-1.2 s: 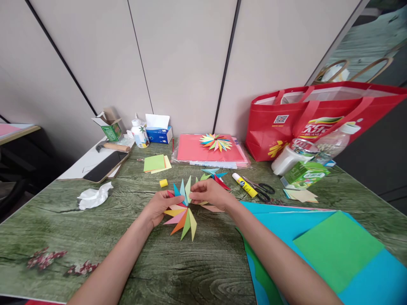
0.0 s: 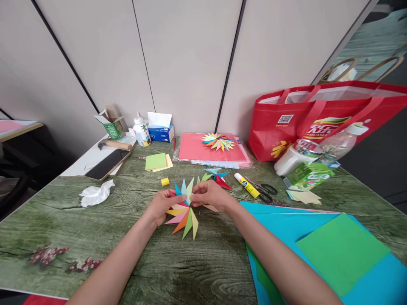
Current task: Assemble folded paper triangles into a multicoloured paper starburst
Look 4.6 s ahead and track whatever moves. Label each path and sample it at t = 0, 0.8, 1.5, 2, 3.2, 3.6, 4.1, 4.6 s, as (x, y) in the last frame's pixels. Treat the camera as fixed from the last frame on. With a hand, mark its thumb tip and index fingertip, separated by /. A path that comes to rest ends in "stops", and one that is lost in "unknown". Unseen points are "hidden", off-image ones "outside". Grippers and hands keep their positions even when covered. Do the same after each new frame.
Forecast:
right hand: (189, 198)/(194, 197) (187, 197)/(193, 197) (186, 203)/(192, 198) (187, 202)/(193, 196) (187, 199)/(193, 200) (187, 207)/(191, 206) (185, 202)/(187, 200) (191, 199)/(190, 204)

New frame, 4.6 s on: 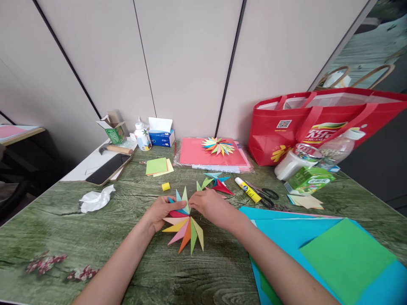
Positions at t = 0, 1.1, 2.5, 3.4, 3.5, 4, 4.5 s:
right hand: (192, 205)/(192, 210) (191, 208)/(190, 209) (193, 207)/(191, 210) (193, 206)/(192, 211) (194, 206)/(194, 212) (196, 207)/(193, 211) (200, 214)/(199, 221)

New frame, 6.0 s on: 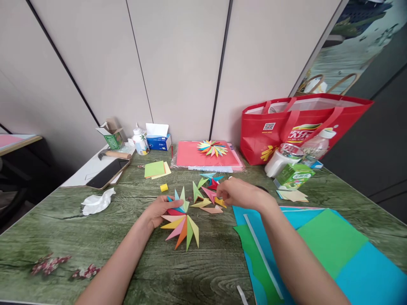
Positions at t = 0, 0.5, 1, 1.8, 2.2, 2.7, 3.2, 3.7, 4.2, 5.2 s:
pale yellow folded paper triangle: (202, 203) (202, 203) (200, 203) (201, 182) (192, 193) (189, 197) (188, 197) (185, 194) stops
right hand: (229, 202)/(220, 200) (225, 198)/(219, 200) (209, 201)/(205, 200) (199, 190)/(202, 191) (190, 201)/(192, 200) (188, 203)/(187, 200) (186, 202)/(189, 201) (189, 206)/(188, 198) (189, 198)/(191, 197) (191, 202)/(186, 200)

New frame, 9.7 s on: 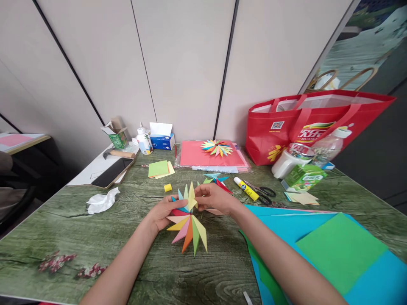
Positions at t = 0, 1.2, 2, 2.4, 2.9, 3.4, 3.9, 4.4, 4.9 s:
multicoloured paper starburst: (189, 218) (189, 216) (195, 203) (203, 211) (203, 213) (201, 211) (202, 213) (202, 215) (208, 213)
pale yellow folded paper triangle: (192, 197) (192, 196) (209, 211) (216, 232) (216, 233) (215, 227) (215, 229) (216, 228) (224, 222)
left hand: (189, 203)/(188, 202) (191, 204)/(187, 203) (189, 212)/(199, 207) (195, 231)/(208, 223) (195, 233)/(208, 227) (194, 229)/(207, 222) (194, 224)/(207, 221) (194, 225)/(207, 220) (201, 243)/(197, 214)
right hand: (192, 202)/(193, 199) (189, 208)/(192, 198) (204, 208)/(199, 205) (216, 225)/(209, 223) (216, 227)/(208, 223) (212, 224)/(204, 218) (211, 222)/(204, 222) (209, 222)/(203, 221) (212, 215)/(210, 214)

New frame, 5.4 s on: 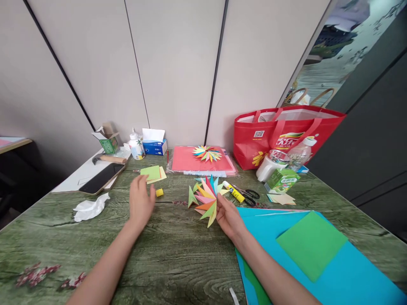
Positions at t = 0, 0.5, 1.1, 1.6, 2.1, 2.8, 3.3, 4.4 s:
multicoloured paper starburst: (209, 200) (204, 200) (202, 206) (195, 218) (192, 226) (193, 230) (194, 228) (197, 225)
pale yellow folded paper triangle: (222, 192) (215, 190) (213, 193) (203, 201) (196, 207) (195, 209) (196, 207) (195, 204)
left hand: (153, 186)/(152, 175) (124, 167)/(113, 172) (162, 179)/(163, 178) (194, 212)/(190, 211) (194, 220)/(192, 218) (195, 219)/(192, 219) (197, 218)/(194, 220) (198, 215)/(194, 216)
right hand: (218, 194)/(213, 195) (213, 198)/(209, 193) (208, 202)/(205, 200) (199, 214)/(200, 209) (195, 221)/(196, 223) (196, 223)/(194, 225) (197, 220)/(198, 218) (197, 218)/(198, 218)

